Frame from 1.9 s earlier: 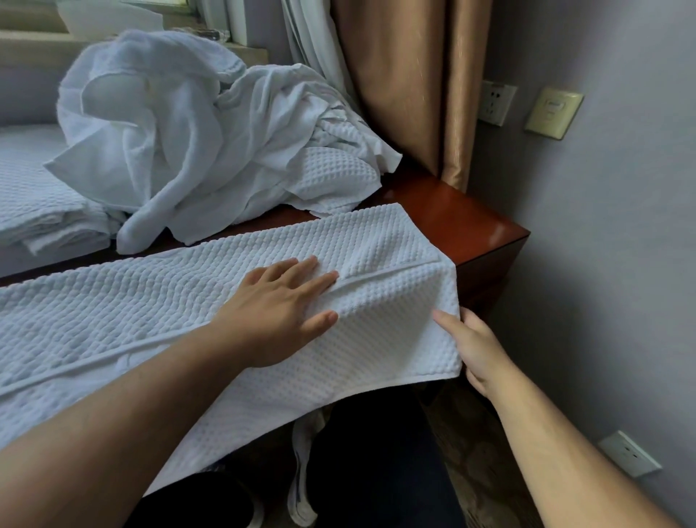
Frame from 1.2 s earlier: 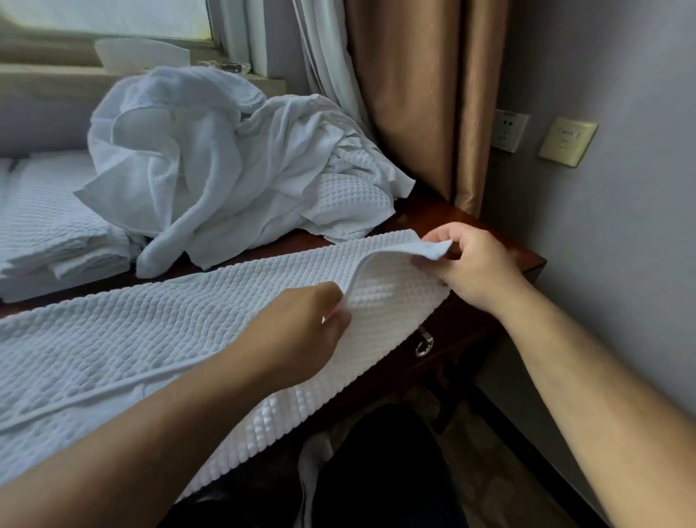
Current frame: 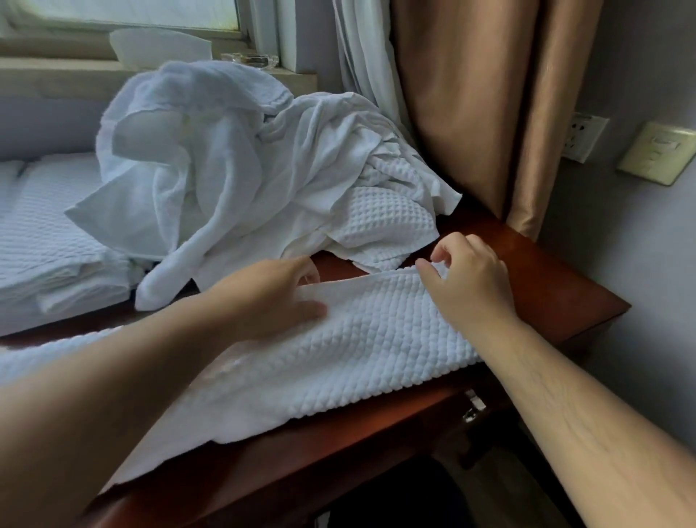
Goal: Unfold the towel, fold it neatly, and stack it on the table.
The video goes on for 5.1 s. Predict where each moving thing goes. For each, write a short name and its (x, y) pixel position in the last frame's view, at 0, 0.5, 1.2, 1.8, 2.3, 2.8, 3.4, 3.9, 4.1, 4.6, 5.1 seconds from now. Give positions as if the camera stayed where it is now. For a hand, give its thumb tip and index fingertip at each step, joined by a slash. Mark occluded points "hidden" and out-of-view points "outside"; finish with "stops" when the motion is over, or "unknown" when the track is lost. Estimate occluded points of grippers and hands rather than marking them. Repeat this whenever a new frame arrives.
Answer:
white quilted towel: (261, 365) (99, 428) (8, 453) (33, 439) (72, 430) (83, 422) (150, 401) (187, 391) (181, 388) (187, 397) (185, 365)
left hand: (326, 306)/(314, 284) outside outside outside outside outside outside/(70, 495) (146, 346)/(122, 347) (142, 328)/(103, 336) (257, 317)/(261, 296) (322, 323)/(319, 280)
right hand: (420, 260)/(437, 261) (34, 411)/(76, 356) outside outside outside/(22, 371) outside/(46, 361) (199, 302)/(215, 313) (264, 294)/(301, 308) (266, 286)/(297, 296) (310, 271)/(341, 294) (405, 263)/(417, 253)

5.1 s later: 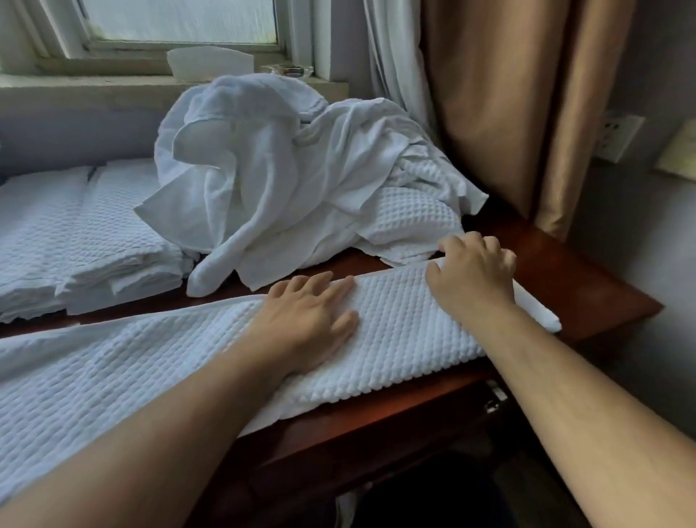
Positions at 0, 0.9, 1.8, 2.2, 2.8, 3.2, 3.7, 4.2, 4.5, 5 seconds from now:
white quilted towel: (234, 343) (275, 352) (62, 379) (47, 371) (37, 376) (26, 378) (30, 407) (30, 407) (2, 433) outside
left hand: (357, 310)/(353, 272) (357, 310)/(358, 273) outside outside outside outside outside outside outside outside
right hand: (435, 258)/(446, 249) (490, 290)/(493, 289) outside outside outside outside (22, 381)/(73, 334) (137, 337)/(175, 290) (203, 310)/(189, 349) (91, 382)/(151, 344)

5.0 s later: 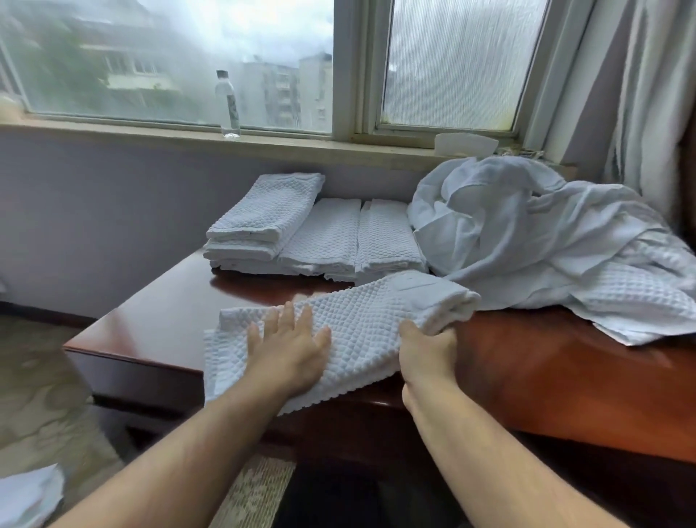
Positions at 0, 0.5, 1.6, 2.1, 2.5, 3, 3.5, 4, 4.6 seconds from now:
white quilted towel: (343, 337) (350, 285) (333, 229) (335, 237) (335, 233) (334, 227) stops
left hand: (324, 325)/(306, 300) (344, 241)/(334, 204) (319, 185)/(314, 175) (313, 225)/(309, 199) (308, 219)/(319, 208) (327, 222)/(329, 216) (338, 240)/(333, 231) (471, 260)/(476, 260) (490, 285)/(498, 276)
right hand: (400, 322)/(423, 316) (413, 235)/(415, 208) (359, 180)/(359, 174) (351, 196)/(358, 209) (363, 195)/(366, 204) (363, 196)/(376, 180) (362, 234)/(363, 243) (512, 265)/(504, 275) (529, 277)/(520, 283)

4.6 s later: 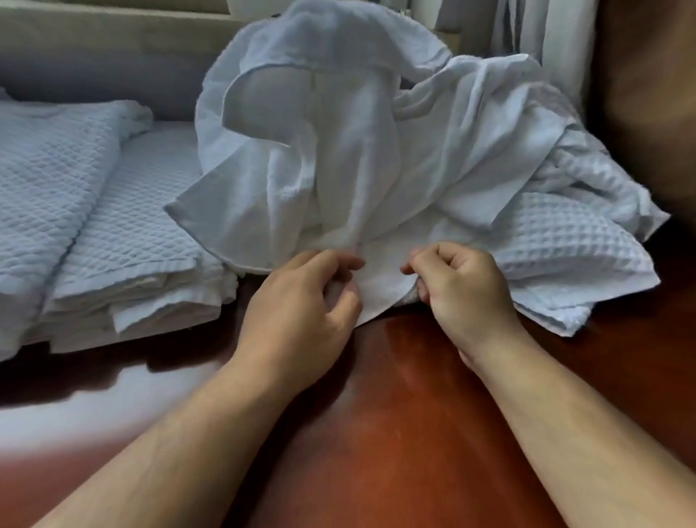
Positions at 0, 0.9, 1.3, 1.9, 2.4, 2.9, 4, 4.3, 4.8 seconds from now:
white waffle-weave towel: (565, 250) (536, 253) (509, 263) (502, 258) (515, 254) (509, 284) (492, 265) (499, 260) (534, 291)
left hand: (349, 283)/(363, 260) (390, 321)/(406, 269) (406, 276)/(402, 235) (447, 234)/(441, 267) (496, 222)/(488, 227) (473, 224)/(481, 222) (492, 141)/(434, 194) (511, 125)/(502, 135) (542, 139)/(513, 169)
right hand: (414, 252)/(400, 267) (505, 228)/(523, 241) (548, 204)/(502, 236) (573, 192)/(603, 204) (610, 190)/(578, 174) (602, 172)/(515, 175) (506, 200)/(506, 207) (545, 210)/(532, 197) (557, 148)/(513, 184)

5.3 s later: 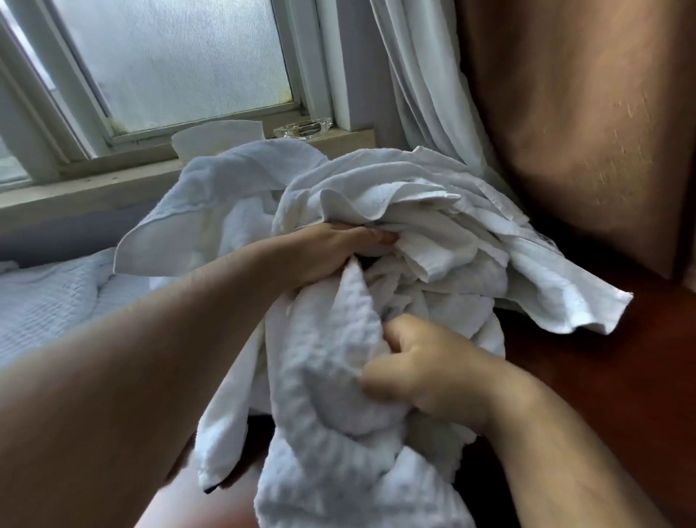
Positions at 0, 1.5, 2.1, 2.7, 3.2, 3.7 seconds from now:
white waffle-weave towel: (343, 403) (374, 448) (341, 442) (401, 421) (390, 419) (381, 418)
left hand: (390, 238)/(393, 248) (279, 258)/(303, 243) (285, 242)/(309, 263) (276, 250)/(304, 249) (312, 261)/(322, 261) (288, 339)/(299, 297)
right hand: (359, 384)/(367, 389) (322, 339)/(358, 320) (299, 281)/(330, 339) (404, 302)/(381, 315) unknown

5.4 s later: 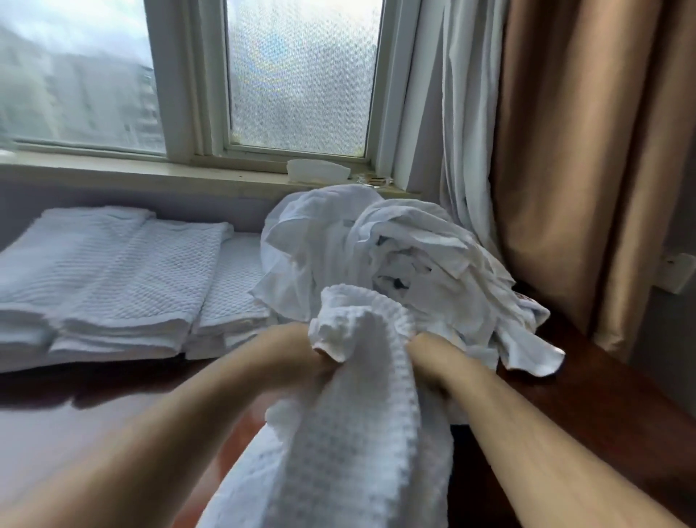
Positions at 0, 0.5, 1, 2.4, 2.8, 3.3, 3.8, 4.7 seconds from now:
white waffle-weave towel: (353, 425) (387, 396) (388, 397) (305, 443) (296, 453) (311, 444) (314, 436) (254, 501)
left hand: (338, 354)/(333, 353) (355, 326)/(359, 326) (360, 318)/(361, 315) (128, 393)/(143, 356) (76, 449)/(114, 436) (132, 493)/(117, 522) (142, 418)/(160, 404) (94, 430)/(105, 388)

